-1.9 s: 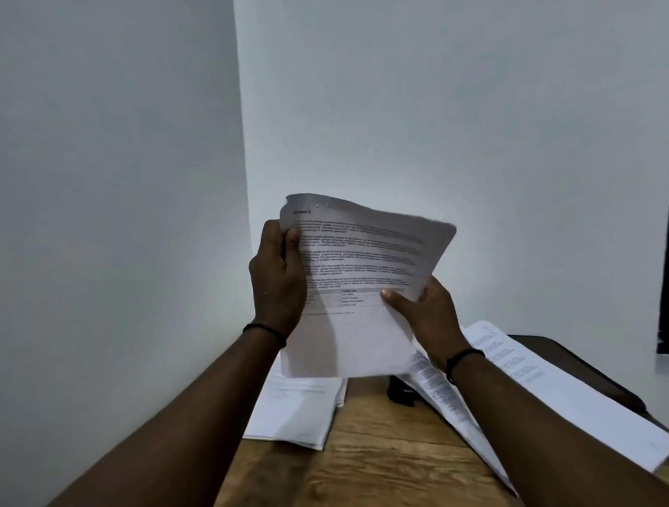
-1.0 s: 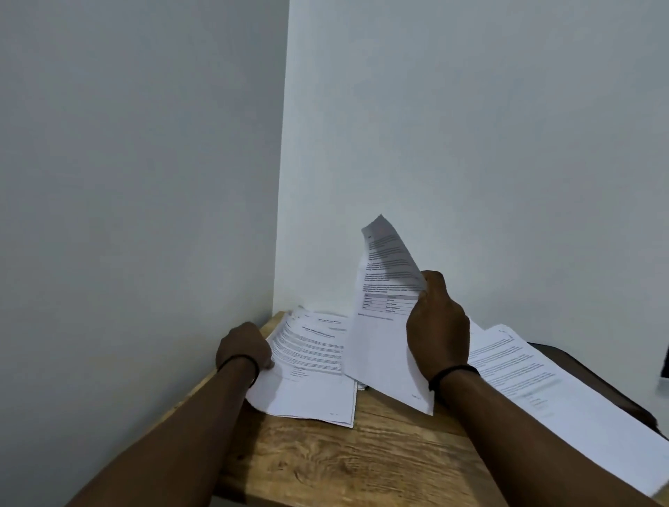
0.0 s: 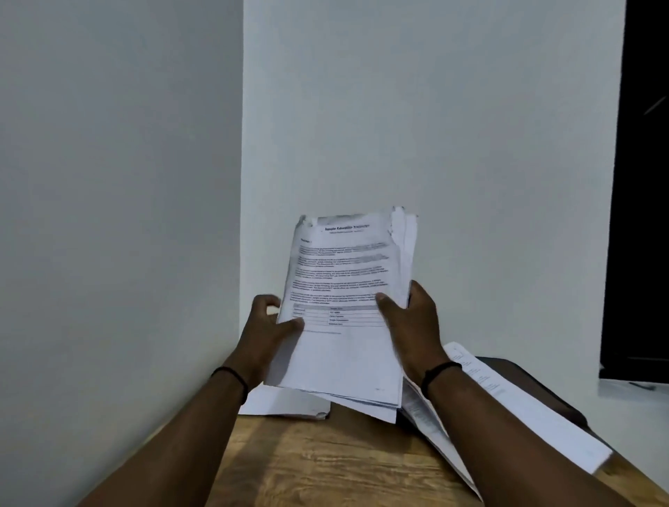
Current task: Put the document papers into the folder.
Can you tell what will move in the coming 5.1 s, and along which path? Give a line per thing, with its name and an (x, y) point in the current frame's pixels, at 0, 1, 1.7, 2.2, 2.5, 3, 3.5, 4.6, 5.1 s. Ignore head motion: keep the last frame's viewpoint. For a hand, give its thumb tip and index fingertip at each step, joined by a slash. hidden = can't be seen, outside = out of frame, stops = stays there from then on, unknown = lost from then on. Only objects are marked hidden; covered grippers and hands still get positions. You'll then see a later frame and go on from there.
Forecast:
stack of printed papers with title page: (343, 306) (314, 354) (277, 397) (286, 396) stops
loose pile of printed papers: (507, 418) (507, 418) (507, 418) (507, 418) (491, 423) (467, 411) (468, 409) (464, 398) (485, 439)
left hand: (305, 318)/(288, 307) (281, 363)/(282, 362) (226, 390)/(219, 390) (363, 380)/(360, 400) (380, 373)/(378, 386) (372, 372)/(377, 368) (373, 372)/(375, 367) (380, 332)/(374, 353) (396, 354)/(403, 349)
right hand: (376, 287)/(381, 284) (334, 375)/(339, 364) (322, 384)/(331, 400) (402, 376)/(409, 390) (412, 386)/(425, 382) (398, 371)/(409, 384) (415, 363)/(411, 336) (411, 367)/(406, 336) (428, 356)/(431, 341)

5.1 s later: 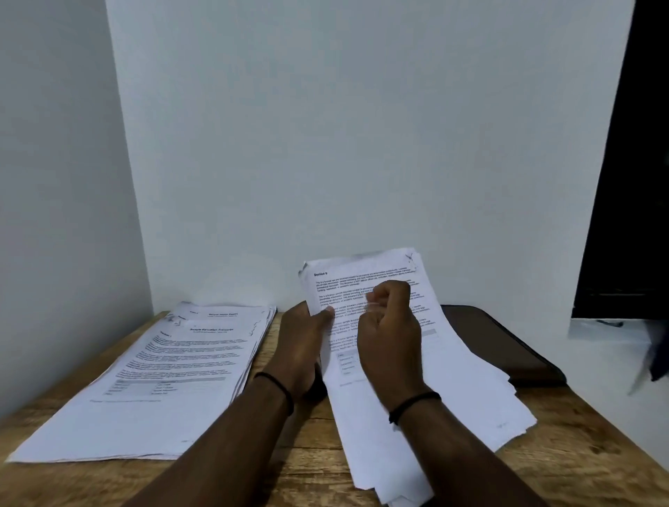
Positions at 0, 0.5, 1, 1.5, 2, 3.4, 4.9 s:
stack of printed papers with title page: (157, 382) (157, 382) (157, 382) (157, 382) (157, 382) (170, 246) (278, 302)
few printed white sheets: (374, 361) (365, 315) (289, 267) (265, 302) (279, 294) (315, 289) hidden
left hand: (331, 312)/(341, 304) (290, 249)/(307, 258) (127, 187)/(149, 187) (208, 248)/(207, 255) (222, 245)/(218, 241) (87, 298)/(107, 289) (177, 249)/(202, 264)
right hand: (372, 312)/(376, 293) (407, 275)/(417, 287) (444, 260)/(427, 259) (344, 215)/(327, 221) (325, 264)/(341, 242) (354, 301)/(351, 279) (338, 292)/(346, 266)

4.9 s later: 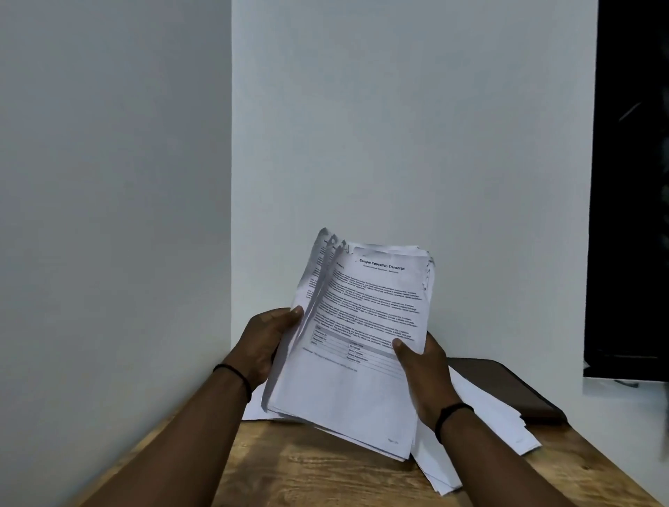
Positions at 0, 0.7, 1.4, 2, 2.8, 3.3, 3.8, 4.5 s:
stack of printed papers with title page: (355, 345) (363, 341) (375, 333) (375, 339) (314, 361) (281, 366) (260, 409) (258, 403)
loose pile of printed papers: (470, 420) (470, 420) (470, 420) (470, 420) (470, 420) (470, 420) (470, 420) (444, 379)
left hand: (304, 311)/(311, 319) (313, 305)/(318, 312) (325, 312)/(326, 311) (341, 322)/(342, 319) (292, 354)/(288, 343) (251, 356)/(245, 362) (226, 384)/(212, 381) (367, 366)/(364, 381)
right hand: (393, 340)/(396, 324) (404, 338)/(404, 325) (416, 336)/(410, 324) (418, 337)/(413, 329) (337, 373)/(346, 357) (304, 372)/(316, 365) (297, 390)/(310, 392) (376, 377)/(389, 390)

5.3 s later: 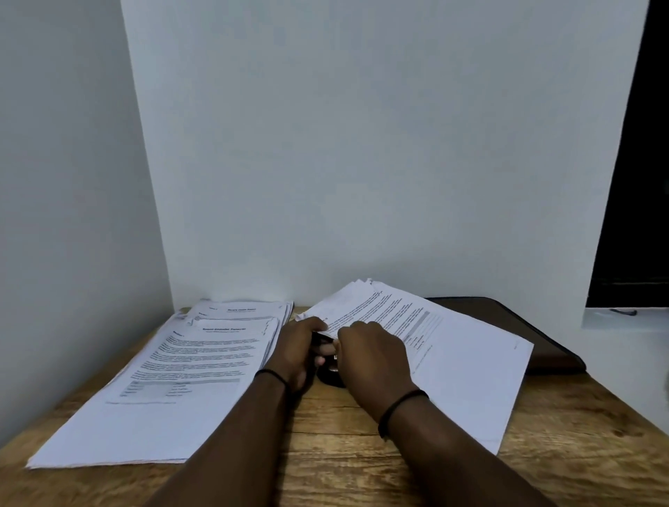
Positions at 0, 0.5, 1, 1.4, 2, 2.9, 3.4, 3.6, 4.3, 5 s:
loose pile of printed papers: (429, 361) (433, 357) (433, 354) (441, 357) (445, 354) (448, 358) (451, 358) (453, 358) (457, 364) (472, 367)
left hand: (326, 332)/(328, 331) (304, 292)/(337, 315) (318, 316)/(332, 321) (322, 326)/(328, 325) (311, 306)/(330, 320) (318, 311)/(332, 318) (321, 315)/(330, 321) (322, 313)/(332, 321) (320, 315)/(310, 299) (296, 285)/(305, 297)
right hand: (338, 343)/(342, 340) (343, 333)/(357, 345) (358, 325)/(372, 349) (386, 318)/(386, 290) (342, 338)/(341, 336) (367, 330)/(354, 321) (367, 323)/(360, 318) (345, 337)/(354, 322) (381, 315)/(377, 308) (378, 340)/(369, 339)

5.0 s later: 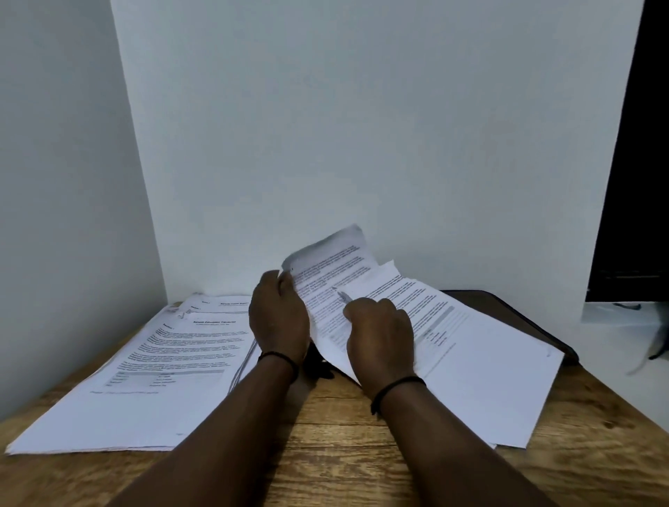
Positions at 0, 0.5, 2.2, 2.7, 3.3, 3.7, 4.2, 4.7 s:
stack of printed papers with title page: (155, 374) (155, 374) (163, 314) (167, 252) (249, 352) (247, 363) (284, 344) (310, 368)
printed white sheet: (334, 293) (215, 251) (230, 283) (279, 384) (159, 460) stops
left hand: (280, 276)/(290, 288) (172, 192)/(180, 182) (69, 339)/(69, 334) (86, 311)/(114, 298) (188, 363)/(207, 338) (181, 378)/(206, 357) (225, 312)/(243, 312) (201, 295)/(257, 307)
right hand: (364, 331)/(354, 330) (310, 295)/(313, 262) (352, 238)/(350, 236) (348, 337)/(357, 325) (275, 305)/(315, 315) (302, 338)/(315, 338) (338, 303)/(345, 277) (208, 330)/(244, 323)

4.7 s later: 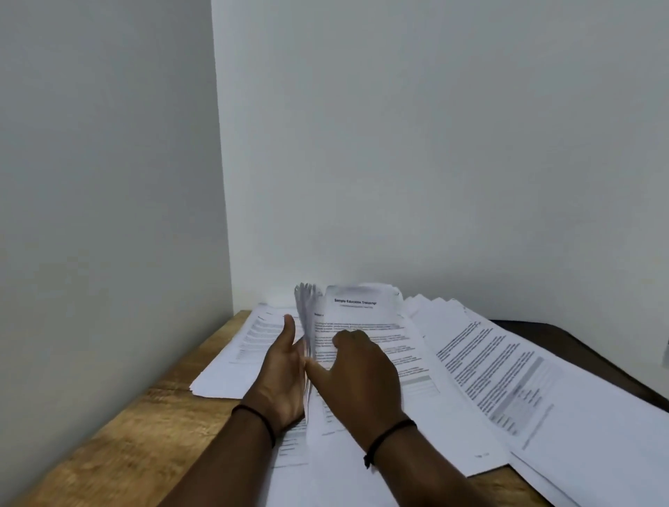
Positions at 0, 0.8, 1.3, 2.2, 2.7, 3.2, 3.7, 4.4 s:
stack of printed papers with title page: (389, 392) (397, 399) (406, 400) (407, 398) (417, 404) (422, 402) (418, 377) (441, 270)
printed white sheet: (293, 465) (293, 465) (293, 465) (293, 465) (293, 465) (298, 454) (144, 276) (392, 276)
left hand: (291, 312)/(337, 327) (314, 329)/(334, 332) (314, 327)/(341, 335) (342, 354)/(350, 342) (288, 368)/(269, 367) (270, 349)/(265, 353) (178, 197)/(185, 220) (306, 193)/(367, 200)
right hand: (304, 348)/(330, 343) (356, 348)/(364, 312) (334, 347)/(342, 360) (347, 340)/(360, 367) (360, 345)/(366, 333) (355, 361)/(357, 332) (365, 319)/(381, 265) (377, 240)/(363, 240)

